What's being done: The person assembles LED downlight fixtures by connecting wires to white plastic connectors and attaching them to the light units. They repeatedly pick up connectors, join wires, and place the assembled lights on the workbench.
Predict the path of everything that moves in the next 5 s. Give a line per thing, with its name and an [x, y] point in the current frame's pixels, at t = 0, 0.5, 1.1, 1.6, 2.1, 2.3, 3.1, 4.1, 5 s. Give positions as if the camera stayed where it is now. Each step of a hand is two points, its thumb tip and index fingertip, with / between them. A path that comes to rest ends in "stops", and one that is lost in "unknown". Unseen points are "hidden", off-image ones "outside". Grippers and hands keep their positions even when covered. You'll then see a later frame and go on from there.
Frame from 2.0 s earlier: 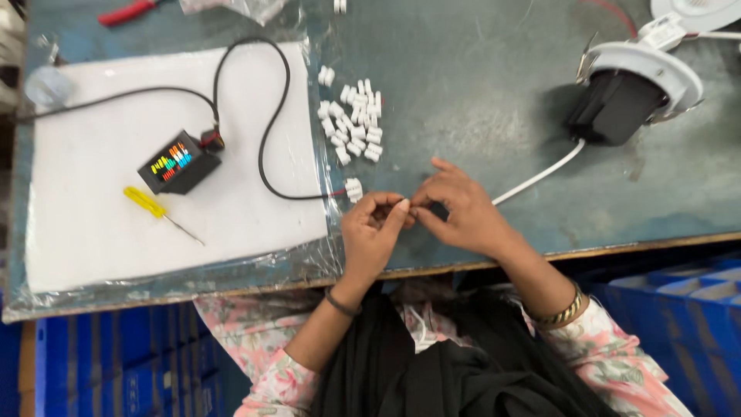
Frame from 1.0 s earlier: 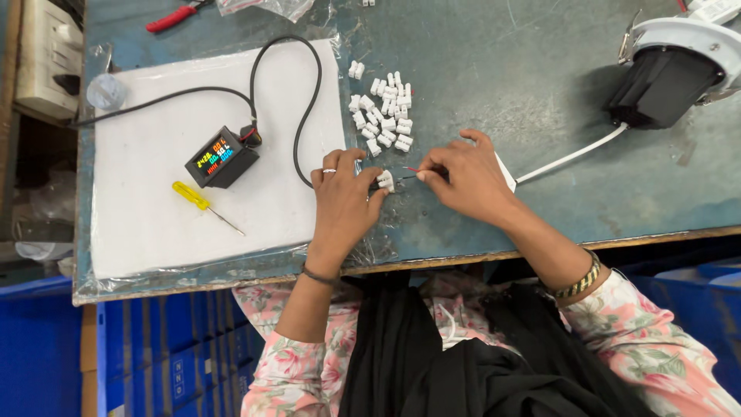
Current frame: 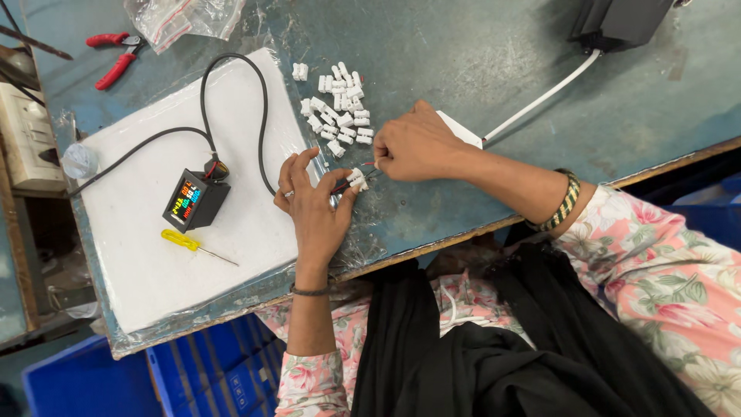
white and black LED downlight with wired driver: [625, 16] [620, 26] [616, 27] [619, 20] [606, 10] [610, 4] [581, 4] [567, 7] outside
black test lead with white clamp connector: [357, 181] [357, 181] [357, 182] [355, 183] [347, 185] [346, 185] [325, 193] [335, 193] [360, 226]
left hand: [359, 190]/[351, 179] [359, 192]/[350, 179] [357, 194]/[350, 183] [358, 193]/[348, 182] [352, 193]/[344, 183] [351, 196]/[342, 186] [331, 205]/[317, 190] [337, 210]/[326, 194] [456, 215]/[433, 172]
right hand: [387, 163]/[390, 167] [389, 165]/[392, 170] [383, 165]/[384, 170] [385, 168]/[387, 173] [372, 162]/[378, 162] [370, 158]/[375, 157] [347, 184]/[355, 185] [349, 191]/[359, 190] [487, 132]/[488, 136]

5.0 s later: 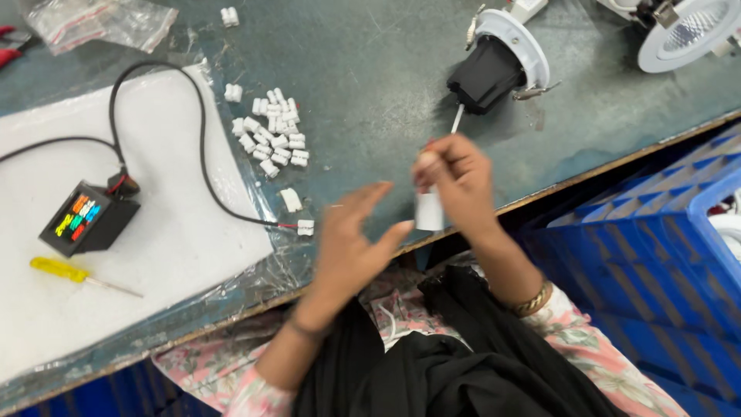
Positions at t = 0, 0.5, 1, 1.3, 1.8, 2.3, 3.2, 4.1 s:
white and black LED downlight with wired driver: [498, 67] [441, 94] [454, 84] [455, 76] [449, 82] [446, 83] [447, 77] [422, 81]
small white plastic wire connector: hidden [267, 148] [365, 147] [412, 182] [398, 204] [391, 209] [404, 195] [398, 195]
left hand: [404, 226]/[384, 188] [357, 184]/[360, 173] [362, 201]/[368, 193] [396, 205]/[392, 207] [398, 210]/[394, 212] [398, 210]/[392, 215] [383, 194]/[386, 162] [413, 199]/[412, 193]
right hand: [429, 157]/[428, 161] [291, 138]/[285, 133] [393, 128]/[384, 123] [443, 179]/[438, 162] [432, 196]/[428, 180] [427, 201]/[431, 169] [435, 186]/[433, 169] [442, 185]/[442, 166]

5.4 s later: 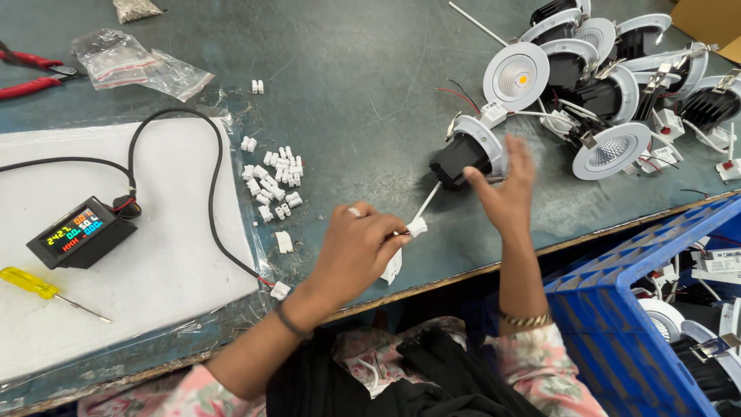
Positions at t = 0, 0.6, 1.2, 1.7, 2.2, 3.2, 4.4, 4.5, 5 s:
white and black LED downlight with wired driver: [469, 154] [433, 98] outside outside outside hidden hidden hidden hidden
white LED downlight with black finned heatsink and driver: [610, 148] [610, 148] [610, 148] [610, 148] [610, 148] [527, 161] [485, 184] stops
white LED downlight with black finned heatsink and driver: [515, 76] [515, 76] [515, 76] [506, 61] [489, 71] [432, 107] stops
black test lead with white clamp connector: [280, 291] [280, 291] [280, 291] [280, 291] [280, 291] [280, 291] [230, 300] stops
small white plastic wire connector: [417, 227] [422, 129] [382, 25] outside outside hidden hidden hidden hidden
left hand: [406, 241]/[403, 236] [402, 144]/[402, 138] outside [541, 74]/[511, 43] unknown
right hand: [466, 168]/[506, 135] [454, 145]/[502, 114] [419, 138]/[432, 104] [395, 190]/[391, 166] [397, 193]/[392, 180] [374, 159]/[372, 154] [290, 271]/[286, 263] [290, 271]/[287, 265] [287, 277]/[286, 272]

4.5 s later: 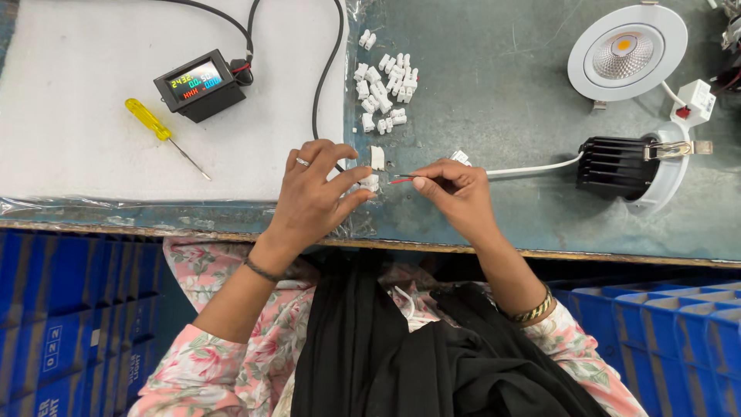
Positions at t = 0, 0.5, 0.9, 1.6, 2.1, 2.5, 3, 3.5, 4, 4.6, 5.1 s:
white LED downlight with black finned heatsink and driver: [634, 167] [633, 164] [630, 168] [630, 169] [640, 167] [737, 198] [664, 171] [559, 186] [445, 177] [614, 118] [594, 93]
black test lead with white clamp connector: [368, 182] [371, 183] [372, 185] [370, 186] [376, 188] [369, 199] [360, 211] stops
left hand: [370, 198]/[366, 175] [374, 197]/[369, 173] [375, 199]/[370, 175] [373, 201]/[372, 178] [376, 204]/[376, 182] [444, 201]/[445, 167] [447, 180]/[455, 168] [501, 155]/[502, 148] [589, 117]/[569, 116] [496, 184]/[486, 192] [461, 208]/[466, 192]
right hand: [416, 183]/[413, 177] [410, 188]/[410, 183] [407, 189]/[405, 182] [405, 193]/[403, 190] [405, 196]/[404, 194] [460, 182]/[457, 177] outside [574, 187]/[602, 165] [458, 198]/[485, 181] [634, 131]/[642, 124] [548, 165]/[563, 156]

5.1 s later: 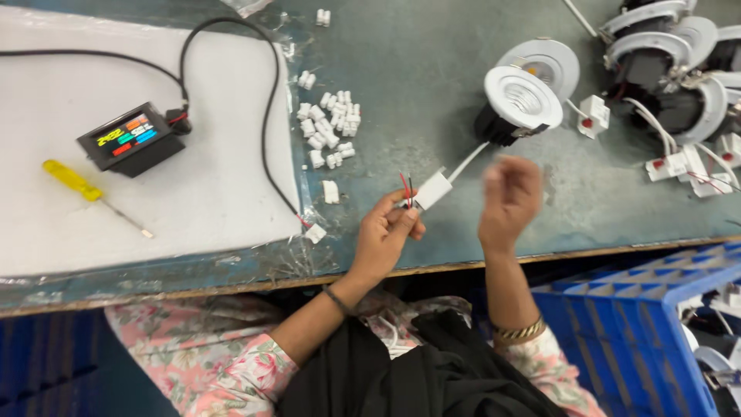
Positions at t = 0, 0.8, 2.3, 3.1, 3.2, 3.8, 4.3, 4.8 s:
white LED downlight with black finned heatsink and driver: [519, 104] [506, 105] [511, 118] [510, 115] [510, 114] [514, 116] [526, 104] [537, 104]
small white plastic wire connector: hidden [453, 151] [460, 222] [455, 226] [460, 224] hidden hidden hidden
left hand: [415, 213]/[417, 198] [410, 204]/[415, 184] [446, 223]/[448, 206] [434, 232]/[428, 229] [435, 233]/[428, 231] [465, 186]/[466, 138] [475, 91]/[476, 81] [479, 125]/[507, 101]
right hand: [486, 168]/[498, 160] [446, 163]/[447, 143] [455, 230]/[457, 217] [458, 232]/[459, 222] [456, 233]/[462, 216] [517, 177]/[567, 158] [493, 187]/[508, 169] [485, 185]/[498, 167]

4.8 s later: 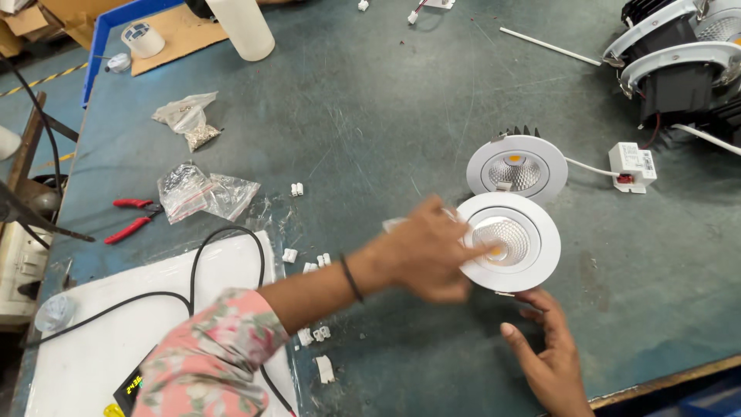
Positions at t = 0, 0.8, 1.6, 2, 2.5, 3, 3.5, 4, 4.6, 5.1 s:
white LED downlight with black finned heatsink and driver: [506, 242] [348, 58] [391, 92] stops
white LED downlight with black finned heatsink and driver: [516, 170] [516, 170] [516, 170] [516, 170] [501, 206] [474, 195] [408, 263] [423, 274] [421, 313] [409, 311]
small white plastic wire connector: hidden [326, 25] [296, 113] stops
left hand: [459, 271]/[481, 234] [366, 77]/[357, 70] [518, 181]/[540, 116] [396, 306]/[440, 242] [466, 266]/[488, 205] [489, 166]/[473, 146] [371, 238]/[374, 237] [392, 239]/[393, 225] outside/[266, 415] outside/[308, 409]
right hand: [505, 326]/[516, 296] [493, 330]/[490, 315] [489, 321]/[486, 304] [588, 149]/[598, 134] [515, 277]/[522, 267] [489, 295]/[494, 282] [528, 305]/[593, 284] [414, 409]/[404, 401] outside/[322, 411] outside/[332, 416]

